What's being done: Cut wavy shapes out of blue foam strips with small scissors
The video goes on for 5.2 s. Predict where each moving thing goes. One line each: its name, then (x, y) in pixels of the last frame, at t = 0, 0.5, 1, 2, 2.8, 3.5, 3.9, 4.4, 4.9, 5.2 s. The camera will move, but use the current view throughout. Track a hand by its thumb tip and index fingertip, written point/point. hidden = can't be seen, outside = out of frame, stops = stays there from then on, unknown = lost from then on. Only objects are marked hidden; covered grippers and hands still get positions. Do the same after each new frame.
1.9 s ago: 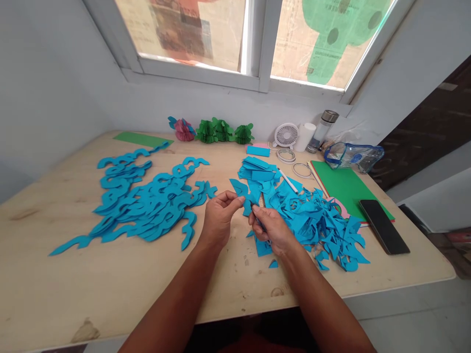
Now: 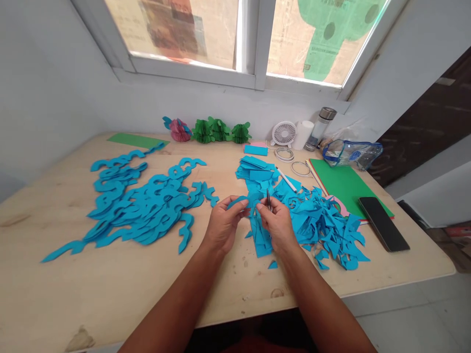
small dark scissors: (269, 204) (265, 213) (252, 216) stops
right hand: (256, 203)/(260, 205) (264, 197)/(257, 204) (250, 204)/(245, 219) stops

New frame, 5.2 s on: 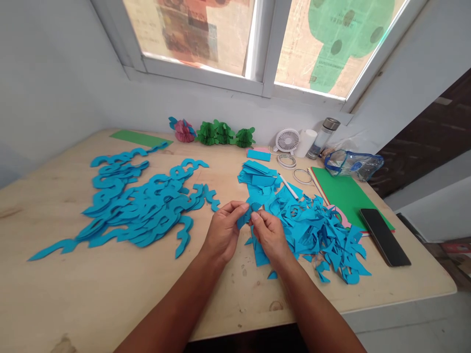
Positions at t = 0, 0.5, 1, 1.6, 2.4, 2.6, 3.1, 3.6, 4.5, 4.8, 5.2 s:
small dark scissors: (255, 224) (254, 224) (255, 224) (254, 224) (271, 211) (270, 212) (292, 211) (271, 212) (264, 221) (261, 223) (260, 224)
wavy blue foam piece: (247, 212) (246, 213) (247, 212) (246, 213) (250, 215) (250, 216) (248, 199) (254, 211) (251, 204) stops
left hand: (250, 207)/(246, 209) (250, 207)/(246, 209) (250, 206)/(246, 209) (251, 206)/(247, 210) (253, 208)/(249, 210) (254, 209)/(250, 212) (241, 199)/(235, 202) (255, 207)/(253, 208) (247, 205)/(243, 209) stops
right hand: (252, 214)/(250, 228) (251, 214)/(250, 227) (252, 215)/(249, 227) (251, 214)/(249, 227) (259, 210)/(261, 216) (258, 212)/(262, 219) (285, 200)/(284, 208) (257, 212)/(259, 214) (263, 206)/(253, 219) (258, 208)/(247, 225) (257, 209)/(248, 226)

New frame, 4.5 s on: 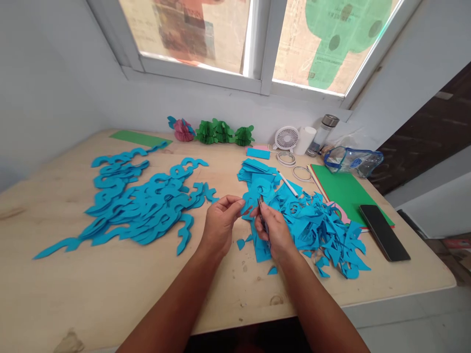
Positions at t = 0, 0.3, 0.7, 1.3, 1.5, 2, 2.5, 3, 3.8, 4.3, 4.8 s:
right hand: (262, 202)/(252, 215) (256, 205)/(246, 222) (256, 206)/(247, 222) (256, 206)/(247, 224) (256, 206)/(247, 224) (254, 208)/(248, 225) (253, 209)/(249, 227) (252, 209)/(249, 228) (252, 209)/(249, 225) (253, 207)/(247, 222) (256, 205)/(248, 223)

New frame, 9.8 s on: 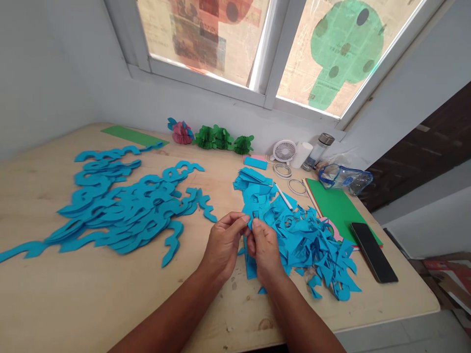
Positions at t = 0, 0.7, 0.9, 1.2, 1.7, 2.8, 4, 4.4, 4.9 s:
small dark scissors: (253, 230) (268, 220) (267, 220) (265, 225) (267, 226) (260, 223) hidden (283, 222) (292, 219)
wavy blue foam piece: (250, 220) (252, 223) (250, 222) (246, 224) (249, 224) (245, 216) (198, 202) stops
left hand: (251, 219)/(247, 221) (252, 221)/(246, 223) (251, 219)/(245, 221) (248, 217)/(245, 220) (254, 222)/(250, 224) (252, 217)/(246, 221) (176, 229)/(168, 215) (152, 293)/(149, 277) (154, 295)/(156, 285)
right hand: (255, 218)/(249, 238) (257, 220)/(258, 222) (255, 220)/(256, 223) (253, 224)/(252, 227) (256, 223)/(255, 226) (249, 226)/(247, 229) unknown

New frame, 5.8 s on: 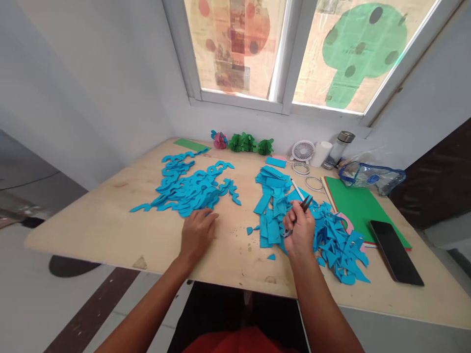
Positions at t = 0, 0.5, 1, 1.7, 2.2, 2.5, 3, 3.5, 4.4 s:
small dark scissors: (302, 207) (311, 231) (318, 243) (312, 247) (289, 247) (276, 240) (257, 261) (254, 260) (252, 256)
rectangular blue foam strip: (263, 203) (263, 203) (263, 203) (265, 202) (251, 213) (242, 227) (224, 226) stops
left hand: (213, 219)/(218, 216) (231, 216)/(235, 211) (279, 259)/(279, 238) (261, 207)/(260, 206) (253, 222)/(248, 220) (254, 241)/(247, 240) (243, 236)/(240, 240) (249, 239)/(249, 245) (247, 239)/(246, 245)
right hand: (293, 200)/(294, 206) (302, 223)/(301, 228) (308, 236)/(308, 240) (303, 238)/(303, 243) (279, 242)/(278, 239) (261, 239)/(264, 241) (259, 248)/(247, 255) (256, 247)/(247, 269) (253, 244)/(246, 268)

